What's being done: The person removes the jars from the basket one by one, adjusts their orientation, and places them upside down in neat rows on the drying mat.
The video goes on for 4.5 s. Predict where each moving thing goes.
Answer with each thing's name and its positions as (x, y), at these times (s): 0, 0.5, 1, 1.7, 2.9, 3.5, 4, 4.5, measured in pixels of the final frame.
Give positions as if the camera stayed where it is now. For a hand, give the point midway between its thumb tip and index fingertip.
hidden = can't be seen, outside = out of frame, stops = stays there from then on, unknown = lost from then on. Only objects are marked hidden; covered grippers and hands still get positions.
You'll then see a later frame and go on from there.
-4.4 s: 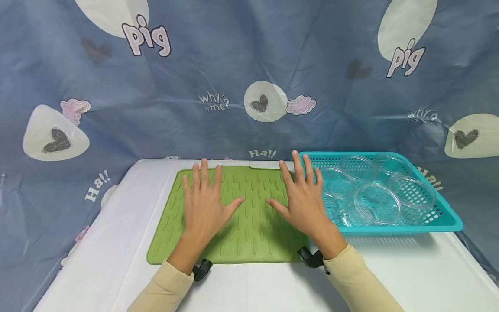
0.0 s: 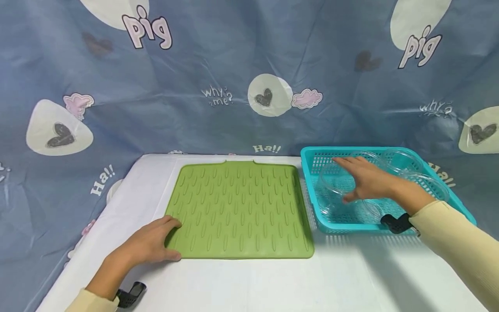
clear plastic jar: (337, 188) (346, 170) (347, 166) (334, 163) (263, 182) (247, 192) (250, 197) (247, 200)
right hand: (329, 179) (346, 162) (346, 157) (329, 151) (254, 180) (236, 188) (238, 193) (236, 196)

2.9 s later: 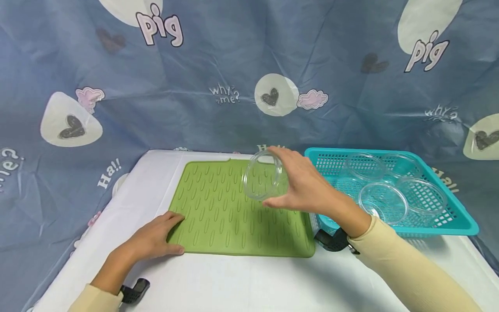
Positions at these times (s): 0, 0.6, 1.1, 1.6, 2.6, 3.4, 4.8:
clear plastic jar: (270, 178) (253, 187) (255, 192) (252, 195) (240, 206) (239, 210) (245, 212)
right hand: (259, 177) (242, 185) (243, 189) (241, 192) (230, 206) (236, 211) (242, 211)

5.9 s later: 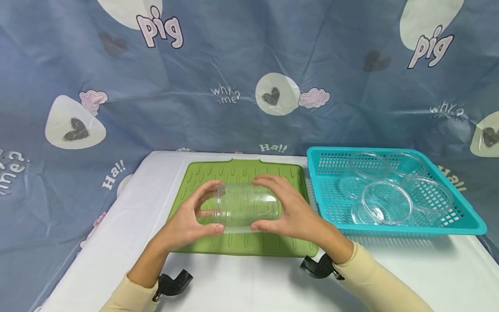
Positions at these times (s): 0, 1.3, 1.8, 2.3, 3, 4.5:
clear plastic jar: (246, 208) (244, 202) (243, 204) (249, 199) (246, 189) (219, 173)
left hand: (219, 204) (214, 195) (205, 207) (184, 236) (182, 236) (181, 235)
right hand: (246, 205) (249, 197) (244, 200) (247, 193) (235, 181) (210, 158)

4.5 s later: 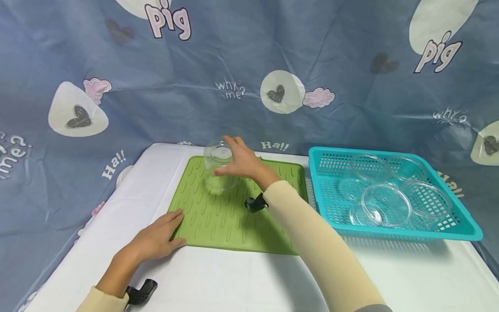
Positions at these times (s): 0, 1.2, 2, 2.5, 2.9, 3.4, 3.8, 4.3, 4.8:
clear plastic jar: (221, 168) (206, 161) stops
right hand: (212, 154) (204, 150) (205, 149) (205, 149) (205, 150) (210, 142) (213, 148) (275, 182) (356, 190)

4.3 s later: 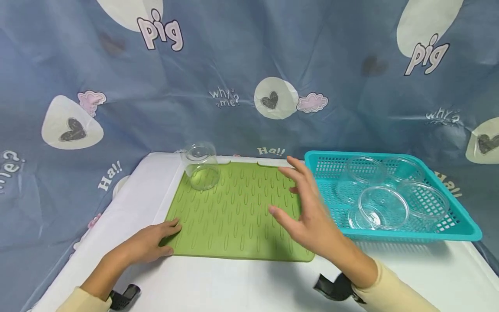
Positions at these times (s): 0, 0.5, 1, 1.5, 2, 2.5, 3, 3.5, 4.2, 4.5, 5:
clear plastic jar: (378, 209) (378, 209) (378, 209) (378, 209) (378, 209) (375, 207) (374, 206) (377, 202) (385, 188) (387, 187) (371, 183)
right hand: (269, 187) (350, 193) (368, 196) (365, 203) (370, 203) (369, 202) (367, 200) (374, 195) (387, 182) (385, 181) (370, 176)

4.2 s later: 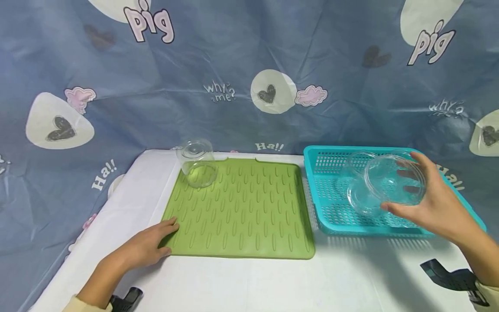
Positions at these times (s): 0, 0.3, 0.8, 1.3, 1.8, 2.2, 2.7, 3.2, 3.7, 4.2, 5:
clear plastic jar: (388, 185) (390, 184) (373, 180) (363, 188) (357, 188) (353, 180) (333, 179) (308, 175) (290, 182) (296, 187) (292, 189)
right hand: (390, 179) (387, 178) (372, 172) (360, 178) (351, 186) (346, 181) (323, 176) (293, 177) (273, 185) (277, 188) (277, 189)

